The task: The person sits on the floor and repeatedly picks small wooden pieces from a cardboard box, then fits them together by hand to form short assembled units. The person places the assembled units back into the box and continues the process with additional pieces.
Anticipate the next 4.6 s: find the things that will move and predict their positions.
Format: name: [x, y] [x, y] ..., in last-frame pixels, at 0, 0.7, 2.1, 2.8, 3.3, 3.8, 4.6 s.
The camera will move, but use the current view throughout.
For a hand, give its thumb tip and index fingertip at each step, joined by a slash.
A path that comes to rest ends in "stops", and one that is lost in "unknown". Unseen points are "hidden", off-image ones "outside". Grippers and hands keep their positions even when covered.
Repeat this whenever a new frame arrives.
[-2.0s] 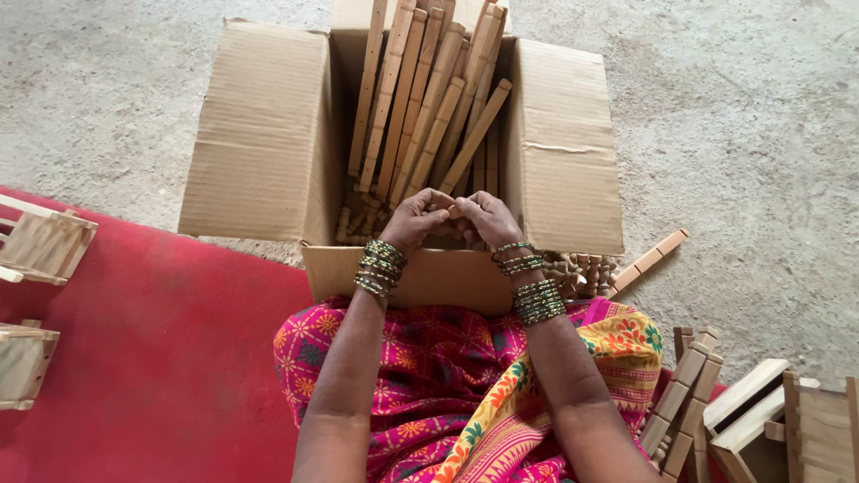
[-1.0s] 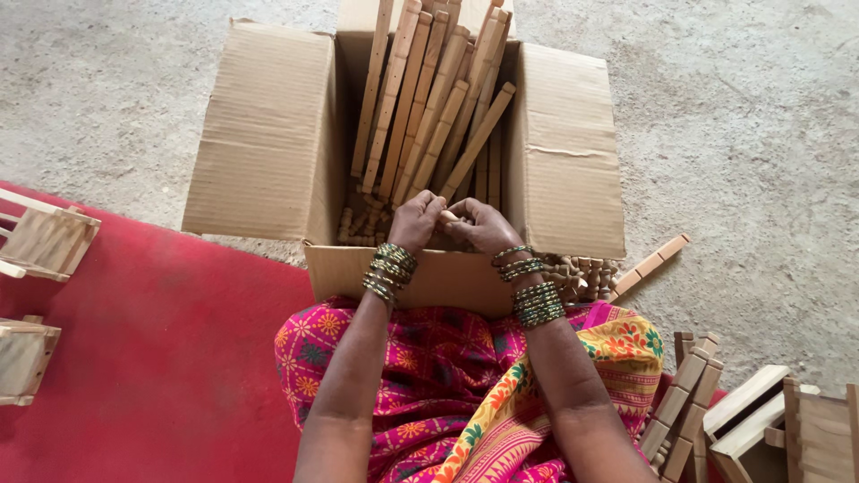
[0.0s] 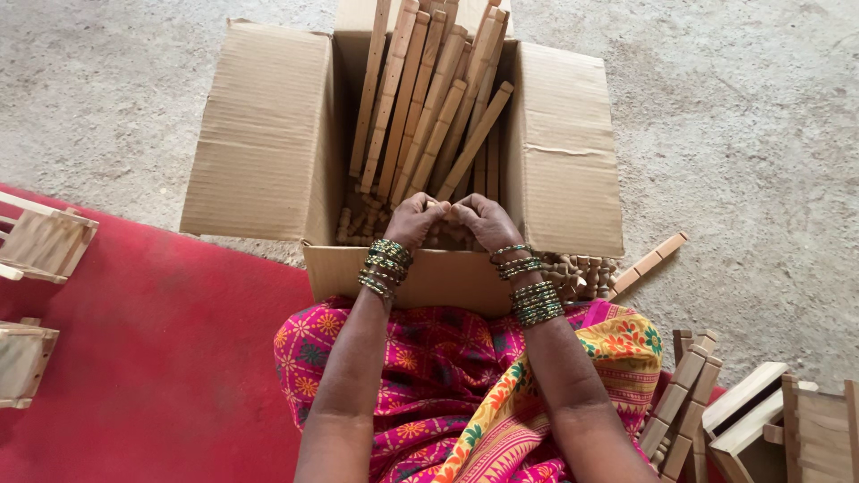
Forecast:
small turned wooden spindle: [447, 208] [450, 211] [439, 202] [462, 206] [448, 207] [456, 203] [523, 286]
left hand: [447, 202]/[441, 211] [449, 207]/[448, 208] [420, 185]/[418, 190] [458, 215]/[455, 189] [446, 207]/[442, 194] [446, 201]/[447, 195] [456, 225]/[449, 218]
right hand: [454, 206]/[453, 213] [456, 206]/[454, 213] [450, 207]/[459, 207] [468, 191]/[463, 182] [444, 230]/[444, 194] [460, 200]/[470, 195] [534, 285]/[537, 268]

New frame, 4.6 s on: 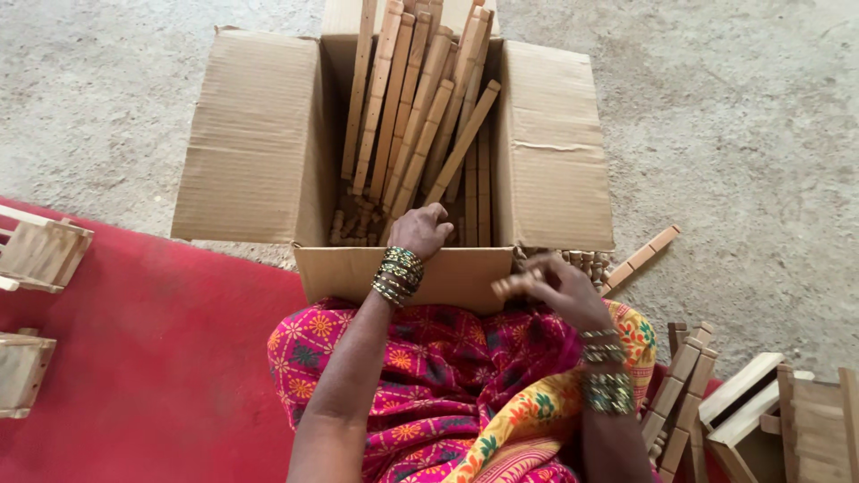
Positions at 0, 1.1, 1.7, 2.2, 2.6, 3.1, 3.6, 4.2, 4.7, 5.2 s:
small turned wooden spindle: hidden hidden hidden hidden hidden hidden hidden hidden [459, 210] [448, 196]
left hand: [450, 224]/[442, 217] [436, 223]/[428, 217] [424, 260]/[421, 259] [424, 263]/[420, 262] [425, 261]/[421, 261] [427, 261]/[422, 262] [429, 258]/[423, 259] [446, 233]/[441, 234] [464, 223]/[455, 216] [457, 210]/[450, 199]
right hand: [529, 282]/[532, 265] [430, 205]/[434, 203] [421, 235]/[431, 237] [424, 245]/[434, 248] [427, 248]/[435, 251] [429, 245]/[438, 246] [433, 244]/[442, 246] [449, 229]/[453, 226] [453, 214]/[452, 210] [447, 201]/[445, 189]

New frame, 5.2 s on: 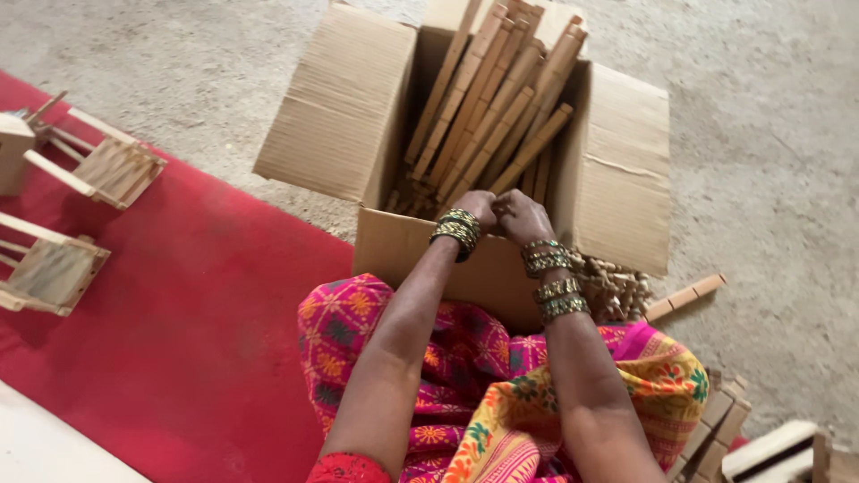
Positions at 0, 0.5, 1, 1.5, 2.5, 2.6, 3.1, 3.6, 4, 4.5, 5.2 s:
small turned wooden spindle: [498, 205] [492, 203] [491, 210] [489, 208] [471, 215] [472, 214] [491, 211] [474, 215] [478, 212] [497, 209] [478, 207]
left hand: [503, 221]/[497, 210] [497, 200]/[491, 194] [481, 215]/[481, 209] [478, 219]/[483, 215] [475, 210]/[470, 210] [477, 212]/[470, 213] [489, 218]/[489, 212] [474, 203]/[472, 202] [481, 206]/[471, 205] [488, 223]/[488, 217] [466, 195]/[462, 196]
right hand: [497, 209]/[497, 198] [493, 196]/[500, 193] [478, 208]/[490, 203] [483, 208]/[488, 204] [469, 224]/[472, 217] [467, 221]/[474, 213] [488, 214]/[493, 201] [475, 217]/[489, 210] [470, 227]/[473, 199] [489, 203]/[507, 199] [494, 223]/[486, 202]

